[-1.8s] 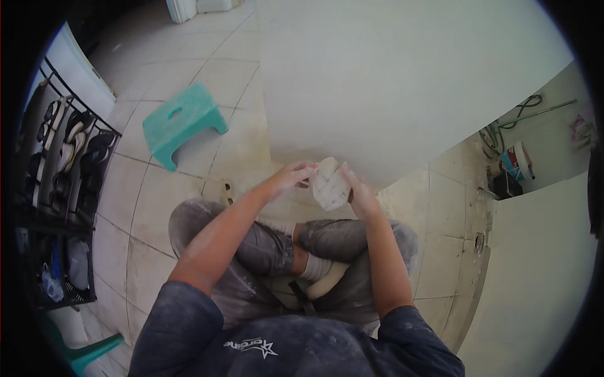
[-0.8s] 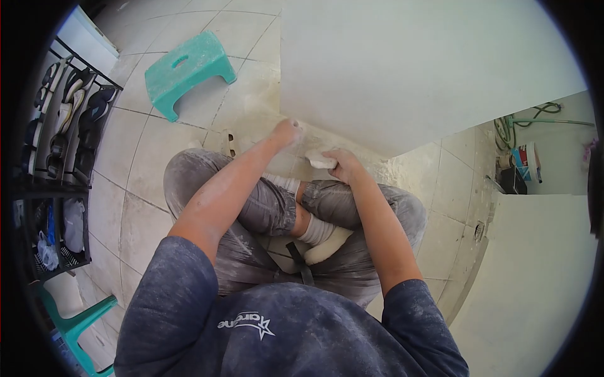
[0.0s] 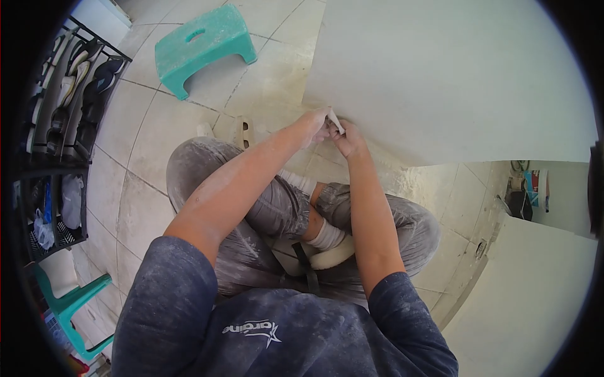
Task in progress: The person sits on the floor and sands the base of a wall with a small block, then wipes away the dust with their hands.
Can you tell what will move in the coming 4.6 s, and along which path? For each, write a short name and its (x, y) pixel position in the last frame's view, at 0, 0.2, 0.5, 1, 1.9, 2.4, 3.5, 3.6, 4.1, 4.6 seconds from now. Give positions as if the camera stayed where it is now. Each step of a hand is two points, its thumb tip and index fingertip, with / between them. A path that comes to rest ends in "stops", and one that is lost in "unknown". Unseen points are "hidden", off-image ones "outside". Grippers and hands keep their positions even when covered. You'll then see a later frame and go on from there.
white sanding block: (335, 121) (337, 122) (338, 120) (344, 124) (348, 123) (341, 122) (341, 117) (337, 121) (335, 133) (336, 129)
left hand: (332, 109)/(335, 120) (335, 109)/(337, 117) (331, 115)/(334, 118) (336, 119)/(338, 122) (248, 43)/(245, 46) (256, 44)/(254, 48) (271, 51)/(273, 46) (269, 54)/(273, 47) stops
right hand: (339, 121)/(332, 120) (340, 118)/(334, 116) (342, 120)/(335, 119) (347, 123)/(342, 120) (351, 123)/(345, 119) (347, 122)/(341, 119) (345, 114)/(342, 112) (342, 113)/(340, 111) (341, 124)/(346, 125) (345, 118)/(349, 120)

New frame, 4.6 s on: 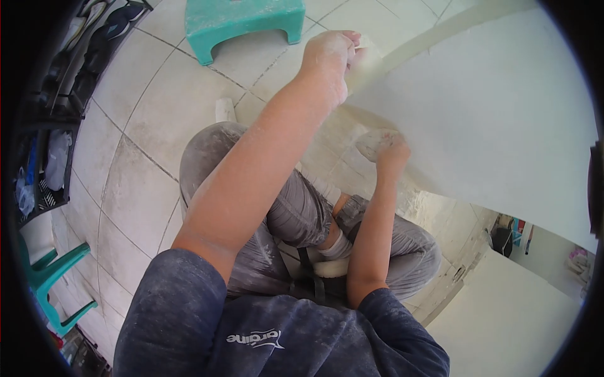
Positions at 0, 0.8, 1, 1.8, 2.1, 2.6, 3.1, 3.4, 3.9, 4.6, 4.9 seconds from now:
white sanding block: (375, 144) (381, 144) (372, 145) (375, 141) (368, 140) (373, 148) (377, 157) (377, 142) stops
left hand: (352, 58)/(357, 40) (357, 61)/(365, 46) (370, 71)/(379, 61) (386, 82)/(391, 81) (390, 84)/(394, 83) (388, 138)/(380, 130) (384, 145)/(376, 154) (386, 130)/(381, 138) (385, 140)/(383, 141) stops
right hand: (388, 136)/(390, 138) (393, 133)/(398, 135) (382, 136)/(386, 138) (383, 130)/(386, 136) (379, 132)/(383, 137) (369, 140)/(366, 143) (386, 149)/(382, 144) (384, 141)/(380, 135) (382, 142)/(378, 139) stops

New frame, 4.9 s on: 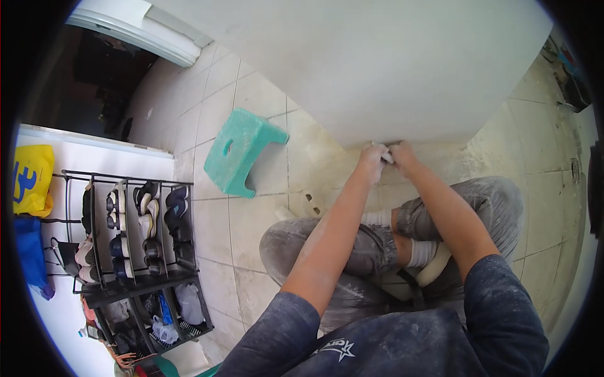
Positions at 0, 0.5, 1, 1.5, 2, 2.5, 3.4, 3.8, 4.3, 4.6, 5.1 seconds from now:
left hand: (386, 148)/(386, 145) (385, 146)/(385, 145) (386, 150)/(385, 148) (387, 146)/(385, 144) (385, 154)/(383, 152) (386, 150)/(384, 146) (384, 150)/(381, 146) (383, 147)/(381, 146) (379, 150)/(375, 149) (376, 147)/(373, 146) (373, 149)/(371, 148)
right hand: (389, 148)/(387, 148) (389, 148)/(387, 147) (386, 152)/(385, 150) (387, 149)/(386, 148) (389, 154)/(387, 154) (388, 149)/(387, 150) (389, 151)/(389, 151) (385, 148)/(383, 149) (384, 150)/(382, 149) (381, 148)/(378, 148) (378, 151)/(373, 154)

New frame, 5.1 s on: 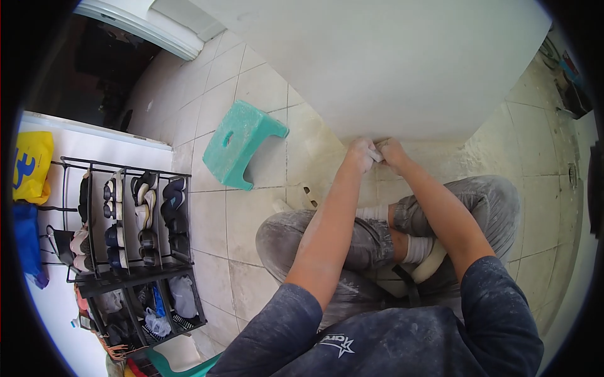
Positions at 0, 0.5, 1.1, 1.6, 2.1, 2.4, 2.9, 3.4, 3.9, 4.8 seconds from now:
white sanding block: (375, 155) (374, 152) (372, 154) (382, 164) (386, 149) stops
left hand: (372, 144)/(370, 144) (371, 141)/(371, 140) (366, 145)/(366, 146) (374, 157)/(377, 159) (384, 142)/(388, 143) (381, 141)/(385, 140) (383, 143)/(384, 141) (383, 143)/(384, 141) (380, 146)/(381, 144) (382, 140)/(384, 137)
right hand: (377, 147)/(372, 150) (377, 146)/(372, 147) (373, 146)/(372, 150) (389, 155)/(389, 157) (391, 141)/(385, 142) stops

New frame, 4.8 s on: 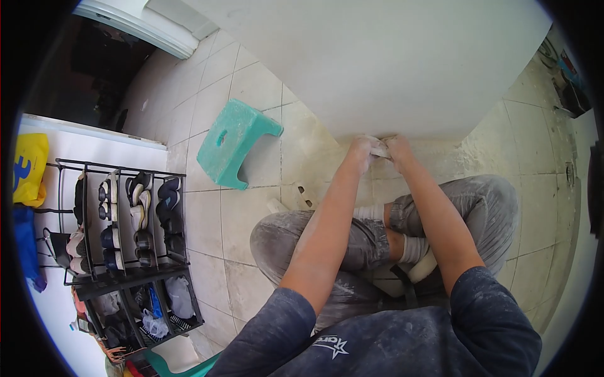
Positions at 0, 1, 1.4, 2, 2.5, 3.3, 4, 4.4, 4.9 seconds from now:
right hand: (386, 142)/(383, 141) (393, 143)/(393, 141) (396, 141)/(396, 139) (393, 143)/(394, 142) (394, 141)/(394, 140) (393, 141)/(395, 138) (393, 140)/(394, 138) (391, 139)/(393, 138) (391, 147)/(393, 145)

